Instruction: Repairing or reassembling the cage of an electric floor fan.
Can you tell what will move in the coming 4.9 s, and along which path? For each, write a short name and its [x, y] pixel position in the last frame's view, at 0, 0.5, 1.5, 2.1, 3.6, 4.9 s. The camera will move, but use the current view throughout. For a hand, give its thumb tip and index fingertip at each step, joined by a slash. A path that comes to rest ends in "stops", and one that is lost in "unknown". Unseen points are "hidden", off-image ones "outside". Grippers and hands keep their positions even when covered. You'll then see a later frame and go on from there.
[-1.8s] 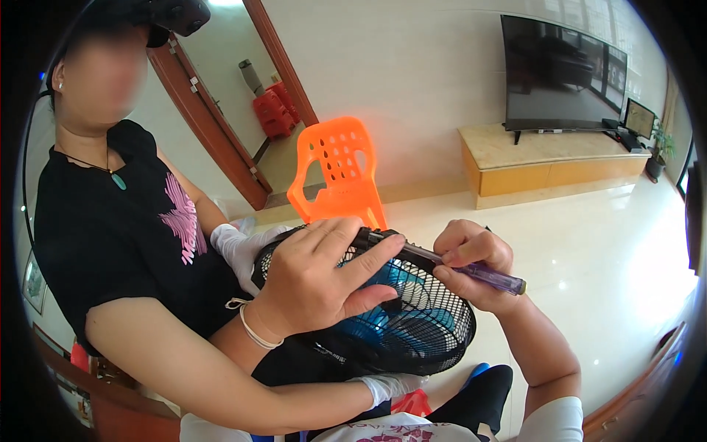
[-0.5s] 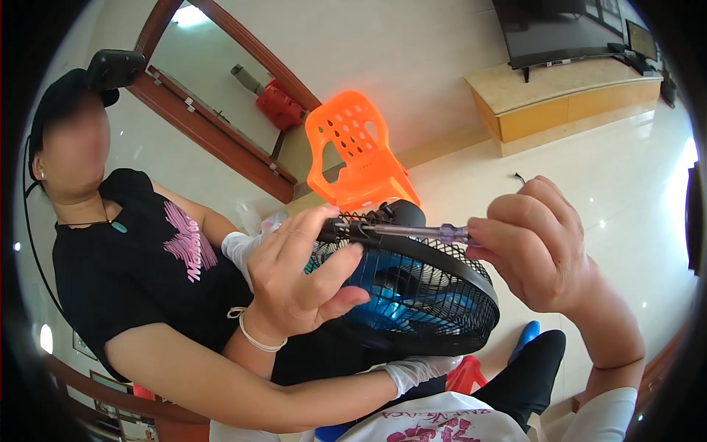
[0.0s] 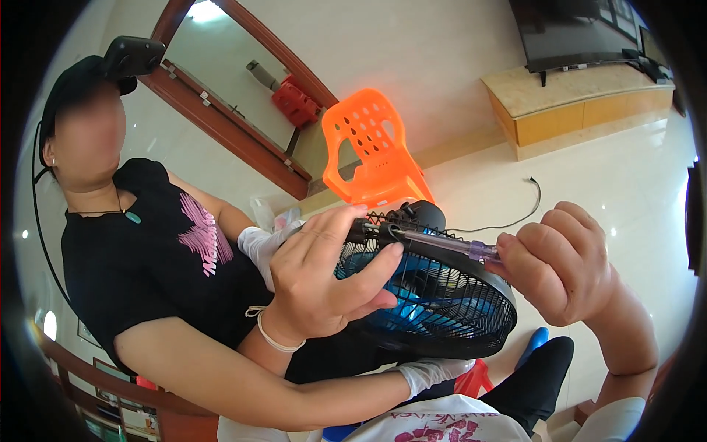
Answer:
purple-handled screwdriver: [473, 250] [475, 234] [466, 250] [454, 251] [447, 254] [433, 255]
black floor fan with blue blades: [418, 294] [405, 294] [426, 289] [417, 292] [412, 285] [401, 290]
left hand: [400, 299]/[399, 249] [403, 300]/[403, 250] [396, 305]/[393, 251] [390, 318]/[384, 258] [378, 318]/[372, 266] [392, 310]/[388, 258]
right hand: [507, 260]/[511, 246] [496, 241]/[510, 236] [485, 266]/[499, 261] [480, 261]/[491, 245] [461, 274]/[475, 262] [484, 274]/[491, 258]

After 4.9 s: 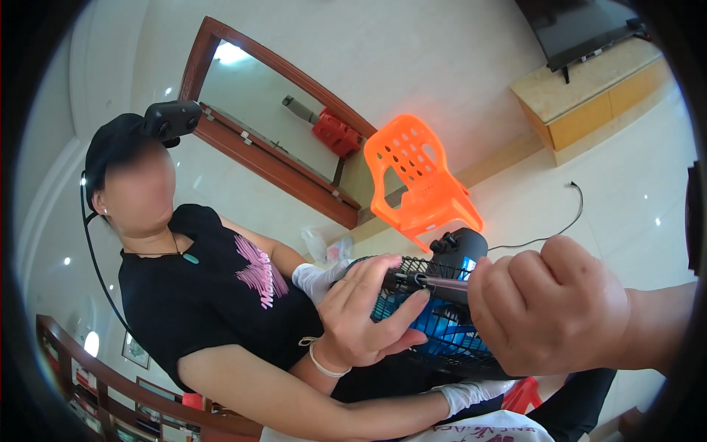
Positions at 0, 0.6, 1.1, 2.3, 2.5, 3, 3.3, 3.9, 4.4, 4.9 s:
purple-handled screwdriver: [462, 286] [469, 274] [466, 274] [481, 279] [487, 277] [639, 246] hidden hidden hidden hidden
black floor fan with blue blades: [436, 318] [445, 318] [438, 317] [438, 324] [441, 323] [468, 322] [459, 316] [458, 327] [431, 331] [416, 332]
left hand: [429, 336]/[424, 291] [427, 329]/[426, 289] [432, 321]/[432, 285] [417, 314]/[381, 272] [417, 308]/[413, 269] [397, 303]/[404, 267] [381, 266]/[380, 236] [408, 280]/[411, 252] [417, 281]/[416, 257] [414, 276]/[374, 244]
right hand: [510, 300]/[513, 286] [505, 294]/[500, 277] [502, 294]/[513, 290] [494, 291]/[503, 285] [496, 290]/[499, 282] [645, 258]/[641, 257] unknown

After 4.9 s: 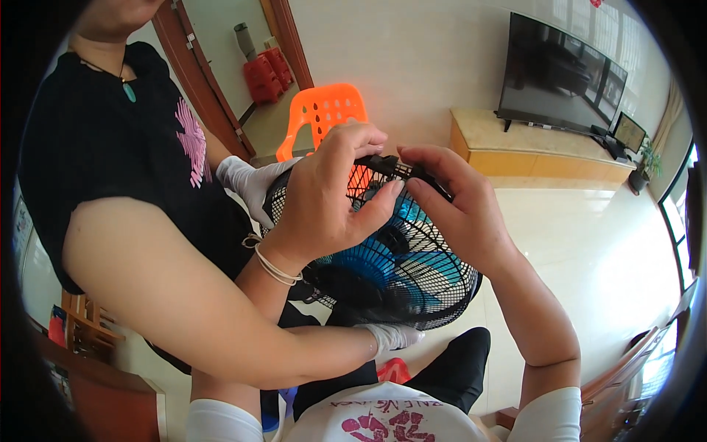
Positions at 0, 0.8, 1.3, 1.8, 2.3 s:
black floor fan with blue blades: [376, 249] [375, 237] [395, 231] [411, 187] [488, 170]
left hand: [396, 185]/[378, 135] [318, 281]/[313, 265] [333, 271]/[328, 260] [331, 241]/[329, 231] [419, 186]/[406, 177]
right hand: [413, 182]/[412, 154] [414, 154]/[401, 134] [437, 153]/[423, 138] [459, 99]/[447, 92] [548, 135]/[539, 128]

